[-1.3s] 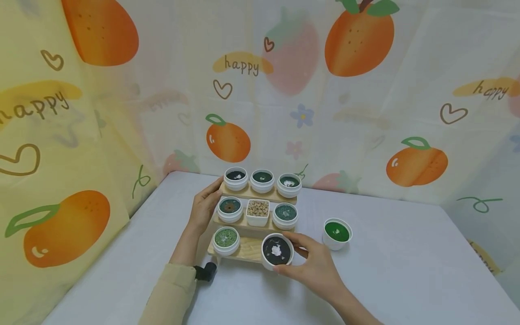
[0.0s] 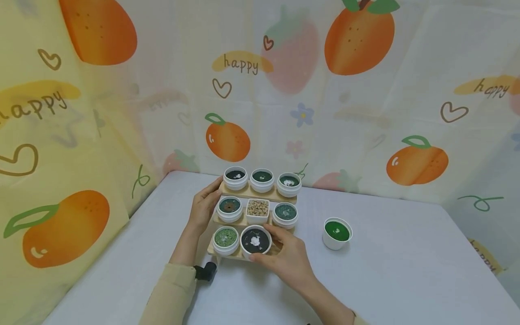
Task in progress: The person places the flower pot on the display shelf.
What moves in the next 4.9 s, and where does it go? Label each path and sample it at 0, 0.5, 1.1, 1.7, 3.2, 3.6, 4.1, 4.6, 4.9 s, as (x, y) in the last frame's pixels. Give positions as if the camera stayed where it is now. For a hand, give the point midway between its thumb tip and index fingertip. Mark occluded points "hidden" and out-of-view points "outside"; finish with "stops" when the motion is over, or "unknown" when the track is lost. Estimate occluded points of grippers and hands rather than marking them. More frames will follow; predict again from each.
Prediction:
right hand: (252, 241) (251, 239) (256, 241) (271, 247) (331, 223) (334, 225) (335, 229) stops

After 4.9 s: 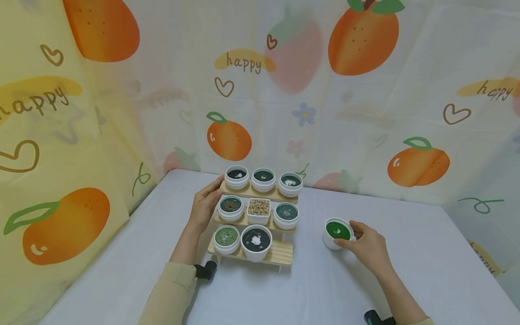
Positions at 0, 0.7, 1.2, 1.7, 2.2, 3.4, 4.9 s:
white pot with bright green filling: (337, 233) (333, 231) (324, 235) (312, 245) (300, 248) (287, 247) hidden
right hand: (337, 231) (332, 228) (323, 232) (311, 241) (299, 246) (287, 246) unknown

